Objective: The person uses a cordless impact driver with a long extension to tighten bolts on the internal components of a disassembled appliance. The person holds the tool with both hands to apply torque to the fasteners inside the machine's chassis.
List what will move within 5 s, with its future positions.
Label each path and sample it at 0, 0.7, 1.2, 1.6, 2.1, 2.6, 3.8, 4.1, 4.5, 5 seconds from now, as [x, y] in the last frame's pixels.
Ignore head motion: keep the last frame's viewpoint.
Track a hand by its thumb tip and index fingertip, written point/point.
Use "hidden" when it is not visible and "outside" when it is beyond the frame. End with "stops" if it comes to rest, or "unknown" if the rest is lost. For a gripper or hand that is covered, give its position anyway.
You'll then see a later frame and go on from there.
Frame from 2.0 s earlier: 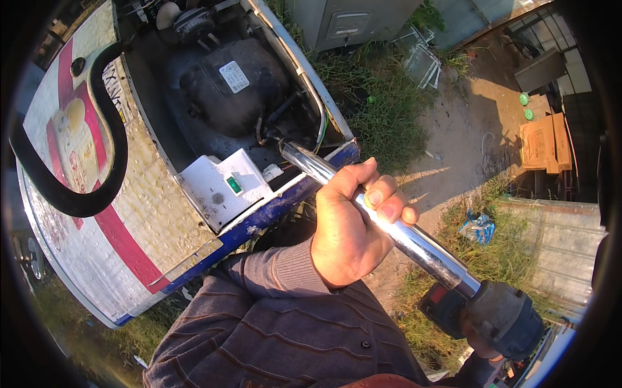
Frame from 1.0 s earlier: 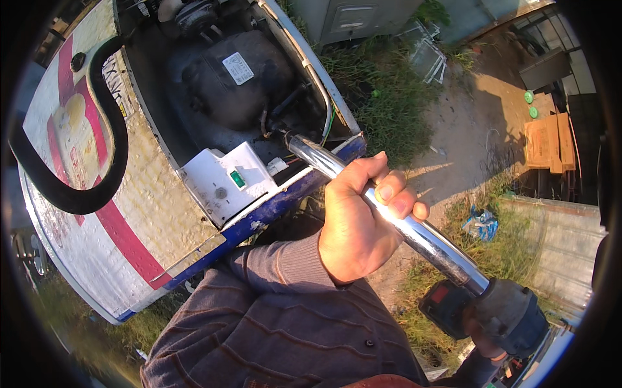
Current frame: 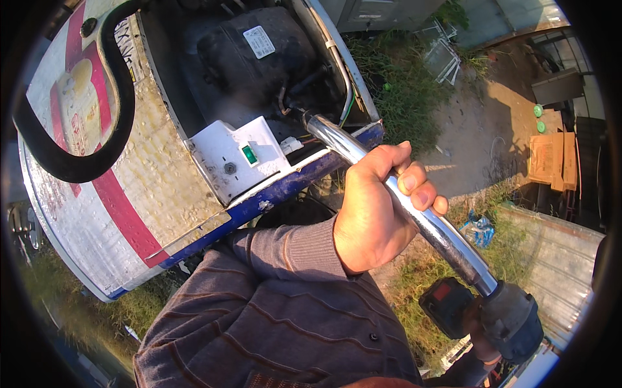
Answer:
cordless impact driver with long chrome extension: [441, 233] [440, 240] [452, 225] [455, 218] [458, 216] [461, 215] [460, 215] stops
left hand: [402, 143]/[396, 173] [403, 142]/[393, 172] [408, 138]/[401, 164] [411, 136]/[406, 162] [414, 135]/[409, 162] stops
right hand: [483, 315]/[487, 307] [477, 316]/[478, 306] [487, 306]/[483, 302] [483, 314]/[483, 309] [487, 313]/[482, 313] [490, 311]/[487, 308] [488, 309]/[487, 299] [490, 294]/[496, 285] [486, 293]/[496, 293] [495, 293]/[502, 282]

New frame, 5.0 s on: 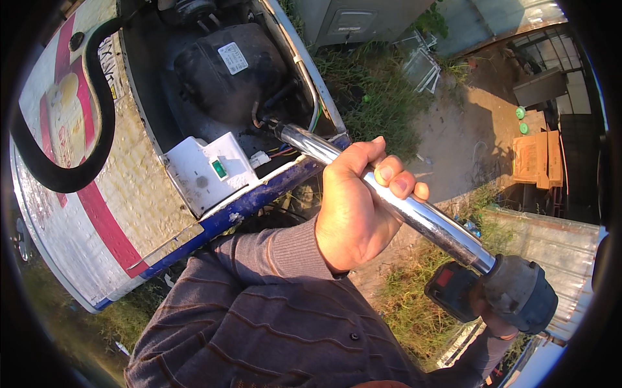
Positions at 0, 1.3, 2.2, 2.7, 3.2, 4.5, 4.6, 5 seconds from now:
cordless impact driver with long chrome extension: [428, 222] [434, 218] [438, 217] [438, 218] [449, 215] [462, 206] [452, 210] [457, 191]
left hand: [377, 139]/[371, 168] [381, 136]/[376, 164] [381, 137]/[379, 164] [383, 137]/[380, 163] [387, 130]/[387, 160] [460, 171]/[461, 189] [451, 171]/[453, 191] [467, 168]/[470, 182]
right hand: [478, 295]/[485, 284] [480, 298]/[481, 290] [486, 291]/[488, 279] [481, 302]/[480, 290] [485, 284]/[492, 281] [508, 256]/[515, 256] [504, 255]/[512, 254] [501, 247]/[498, 240]

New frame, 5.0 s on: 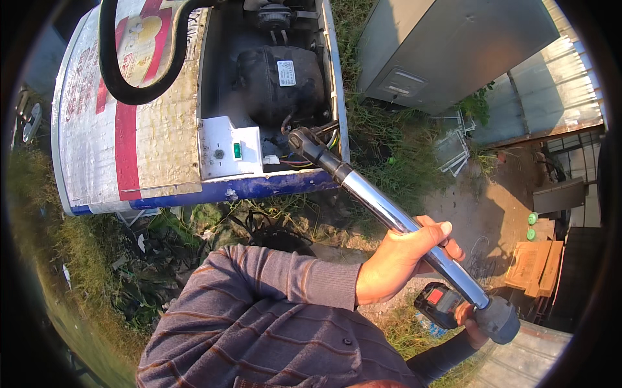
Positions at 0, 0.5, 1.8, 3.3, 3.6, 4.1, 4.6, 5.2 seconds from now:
cordless impact driver with long chrome extension: [432, 254] [388, 209] [370, 160] [434, 94] [447, 41] outside outside outside
left hand: [442, 227]/[442, 241] [404, 172]/[404, 183] [272, 57]/[273, 31] [296, 40]/[281, 22] [272, 33]/[282, 28] [280, 28]/[287, 25] [302, 23]/[288, 23] [321, 4]/outside
right hand: [462, 325]/[462, 319] [398, 294]/[403, 283] [384, 246]/[391, 235] [482, 193]/[479, 171] [517, 133]/[508, 121] outside unknown

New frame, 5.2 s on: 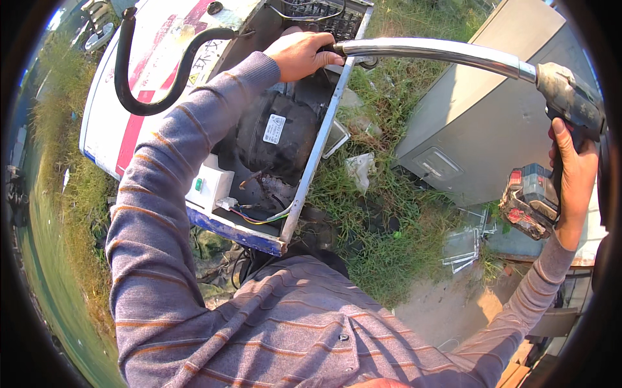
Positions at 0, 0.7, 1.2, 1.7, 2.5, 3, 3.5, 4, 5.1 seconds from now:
cordless impact driver with long chrome extension: [478, 56] [450, 71] [450, 67] [452, 59] [452, 90] [423, 195] [372, 212] [422, 186] [454, 40]
left hand: [343, 63]/[329, 46] [328, 53]/[314, 40] [330, 47]/[319, 37] [331, 48]/[319, 41] [312, 54]/[316, 49] [313, 58]/[326, 55] [310, 78]/[332, 66] [321, 56]/[336, 55] [302, 70]/[319, 53]
right hand: [556, 122]/[557, 126] [526, 138]/[522, 145] [527, 139]/[524, 144] [531, 120]/[527, 129] [526, 178]/[521, 168] [428, 292]/[432, 285] [364, 297]/[364, 298] [435, 308]/[455, 296] [564, 156]/[567, 172]

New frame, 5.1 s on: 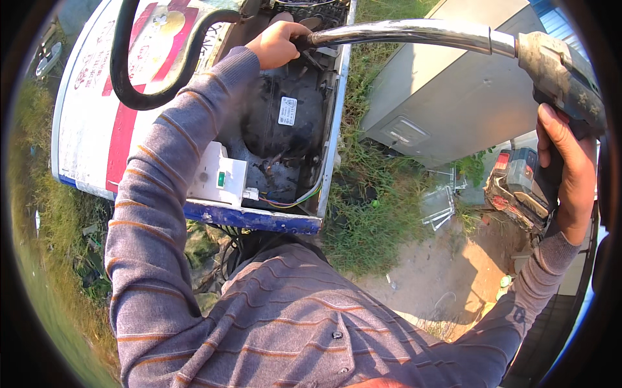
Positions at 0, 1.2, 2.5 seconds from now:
cordless impact driver with long chrome extension: [459, 35] [336, 14] [437, 91]
left hand: [296, 53]/[311, 37] [294, 46]/[298, 26] [309, 41]/[317, 27]
right hand: [542, 116]/[544, 124] [555, 44]/[554, 56] [485, 157]/[479, 160]

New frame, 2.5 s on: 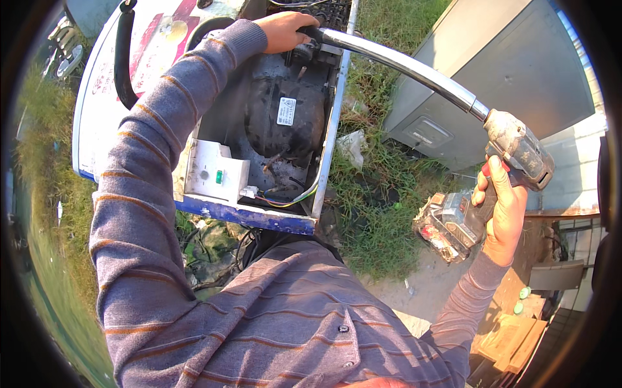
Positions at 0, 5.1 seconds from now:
cordless impact driver with long chrome extension: [442, 85] [336, 7]
left hand: [311, 40]/[318, 26] [296, 60]/[284, 62]
right hand: [495, 158]/[490, 162] outside

